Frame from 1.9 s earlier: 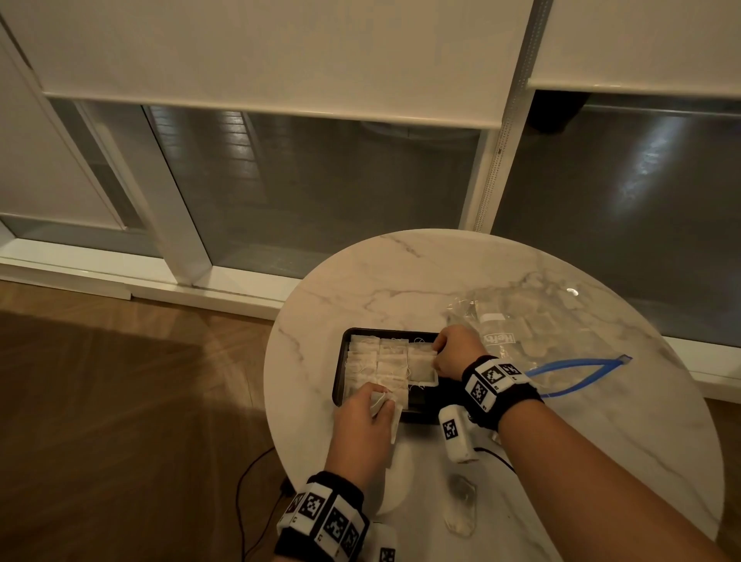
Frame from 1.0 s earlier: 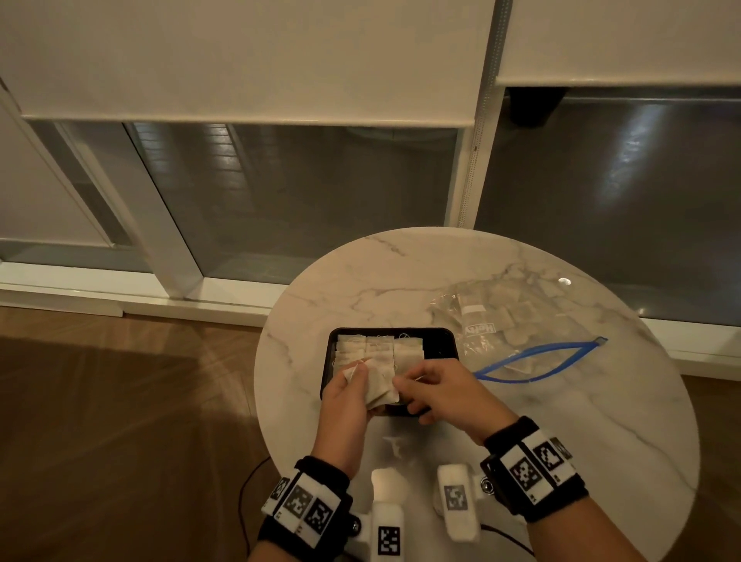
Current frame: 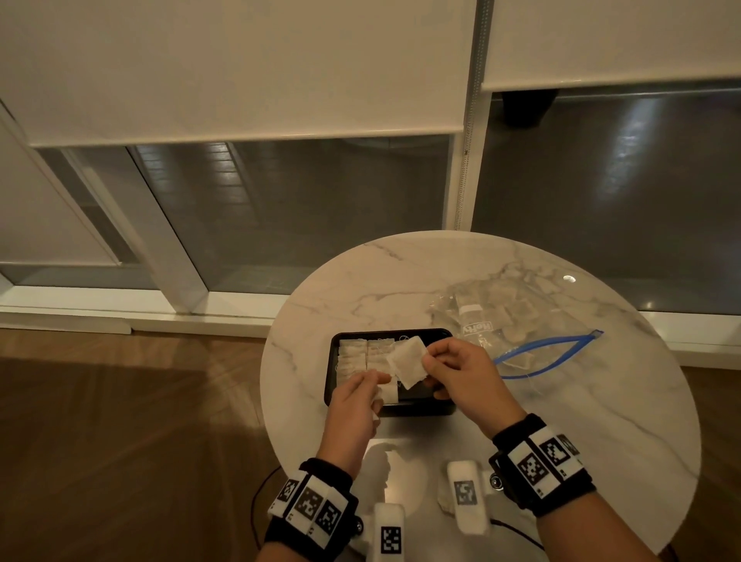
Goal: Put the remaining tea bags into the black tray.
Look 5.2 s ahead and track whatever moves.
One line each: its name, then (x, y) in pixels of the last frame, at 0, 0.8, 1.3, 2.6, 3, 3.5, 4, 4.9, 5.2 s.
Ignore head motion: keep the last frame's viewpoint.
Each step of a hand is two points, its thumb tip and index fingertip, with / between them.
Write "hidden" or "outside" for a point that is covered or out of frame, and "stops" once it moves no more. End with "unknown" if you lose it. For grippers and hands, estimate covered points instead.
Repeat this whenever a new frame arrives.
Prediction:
white tea bag: (408, 362) (422, 363) (412, 373) (406, 379) (404, 377) hidden hidden hidden hidden
white tea bag: hidden hidden hidden (358, 417) (377, 383) (403, 382) (409, 364) (405, 391) (402, 392)
left hand: (373, 372)/(390, 377) (375, 383)/(380, 379) (372, 398)/(377, 402) (351, 386)/(364, 384) (377, 379)/(376, 366) (392, 371)/(394, 367) (392, 389)/(391, 389) (400, 400)/(400, 422) (399, 401)/(398, 412)
right hand: (424, 356)/(421, 356) (433, 352)/(431, 353) (422, 371)/(415, 363) (415, 347)/(415, 349) (411, 367)/(407, 370) (411, 376)/(414, 376) (427, 354)/(431, 356) (412, 377)/(411, 380) (413, 376)/(408, 381)

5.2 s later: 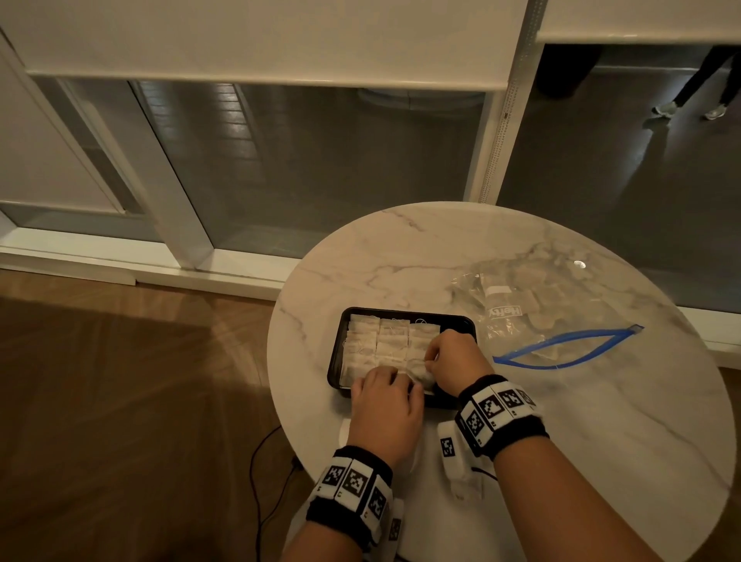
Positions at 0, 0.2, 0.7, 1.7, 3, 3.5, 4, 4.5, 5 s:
white tea bag: hidden hidden hidden hidden (499, 408) (487, 384) (445, 358) (424, 375) (415, 380)
left hand: (416, 383)/(413, 393) (415, 382)/(412, 392) (417, 384)/(414, 395) (456, 388)/(447, 399) (468, 434)/(449, 422) (482, 388)/(480, 385) (419, 363)/(420, 370) (412, 382)/(402, 389) (411, 383)/(400, 385)
right hand: (432, 357)/(426, 361) (431, 358)/(424, 363) (441, 345)/(435, 338) (465, 367)/(453, 357) (500, 421)/(518, 406) (486, 399)/(498, 383) (451, 346)/(451, 348) (431, 366)/(425, 360) (426, 368)/(418, 365)

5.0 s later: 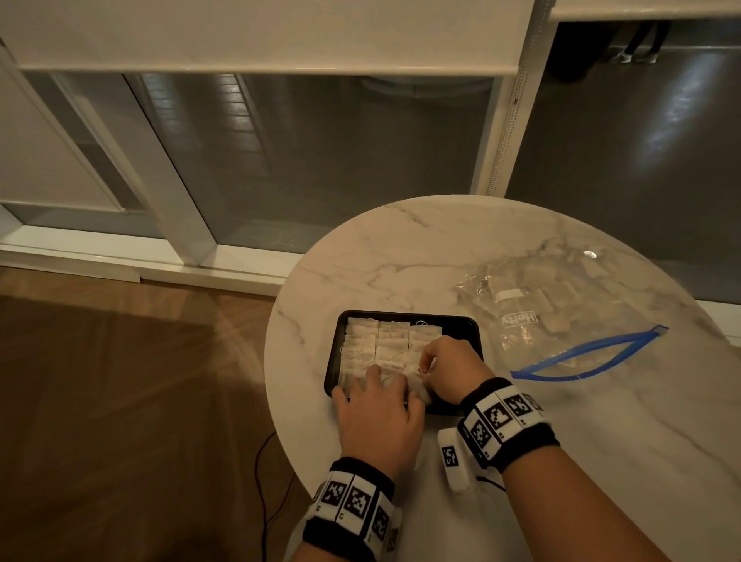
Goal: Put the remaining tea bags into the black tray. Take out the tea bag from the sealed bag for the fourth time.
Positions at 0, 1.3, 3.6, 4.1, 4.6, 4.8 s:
clear zip bag with blue seal: (556, 316) (559, 318) hidden hidden (517, 300) (541, 302)
left hand: (414, 394)/(403, 395) (481, 385)/(484, 357) unknown
right hand: (430, 376)/(421, 373) (587, 373)/(583, 375) unknown

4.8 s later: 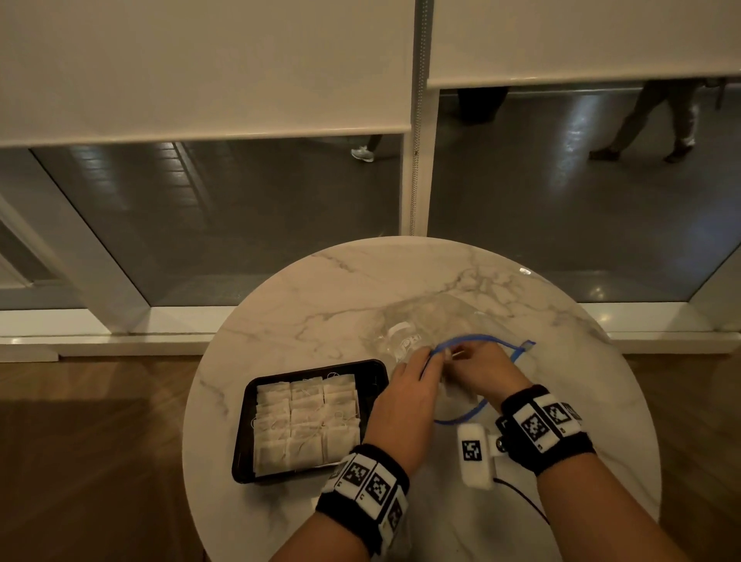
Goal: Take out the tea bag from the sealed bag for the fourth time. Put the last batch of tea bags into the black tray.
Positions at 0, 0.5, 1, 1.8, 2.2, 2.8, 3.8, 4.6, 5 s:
white tea bag: hidden (485, 442) (482, 474) (435, 477) (417, 471) (394, 441) (374, 381) (368, 388) (369, 390)
white tea bag: hidden (470, 406) (445, 429) (413, 441) (371, 442) (324, 426) hidden hidden hidden
left hand: (419, 404)/(445, 351) (417, 428)/(434, 379) (467, 462)/(465, 461) (415, 450)/(417, 441) (376, 439)/(386, 431) (323, 423)/(331, 414) (350, 433)/(350, 443) (353, 432)/(356, 425) (354, 431)/(358, 429)
right hand: (440, 363)/(438, 368) (469, 405)/(458, 392) (457, 421)/(431, 402) (418, 454)/(409, 428) (408, 462)/(401, 420) (396, 418)/(388, 403) (371, 365)/(362, 360) (367, 366)/(360, 370) (364, 361)/(354, 364)

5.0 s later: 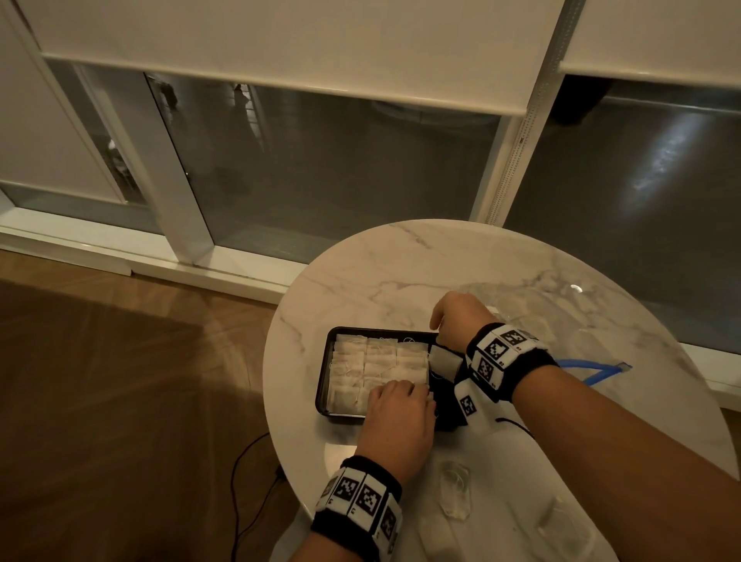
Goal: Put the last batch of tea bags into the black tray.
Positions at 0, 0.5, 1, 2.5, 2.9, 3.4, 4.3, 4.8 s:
left hand: (433, 394)/(432, 395) (436, 388)/(431, 373) (432, 356)/(440, 344) (450, 370)/(447, 372) (438, 355)/(445, 357) (417, 404)/(418, 389) (424, 391)/(433, 394) (442, 343)/(440, 341)
right hand: (446, 333)/(435, 334) (460, 359)/(463, 356) (470, 404)/(489, 411) (466, 412)/(473, 423) stops

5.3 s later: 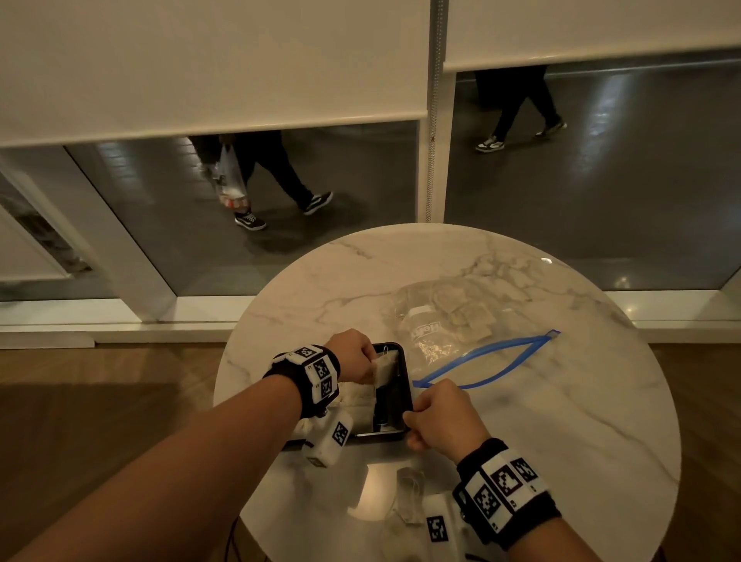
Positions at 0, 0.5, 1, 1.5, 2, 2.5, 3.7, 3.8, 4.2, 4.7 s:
white tea bag: hidden hidden hidden hidden (492, 509) hidden (420, 418) (406, 415) (383, 380) (389, 382)
left hand: (372, 374)/(374, 369) (371, 360)/(367, 358) (377, 356)/(382, 352) (373, 353)/(378, 351) (403, 433)/(403, 430) (428, 536)/(431, 478) (411, 410)/(407, 383) (394, 406)/(395, 384) (363, 372)/(379, 368) (380, 367)/(394, 368)
right hand: (405, 415)/(408, 422) (405, 414)/(408, 422) (405, 414)/(408, 422) (406, 415)/(411, 425) (440, 438)/(439, 439) (496, 429)/(494, 423) (425, 408)/(427, 404) (424, 408)/(423, 405) (409, 421)/(415, 401) (409, 424)/(409, 399)

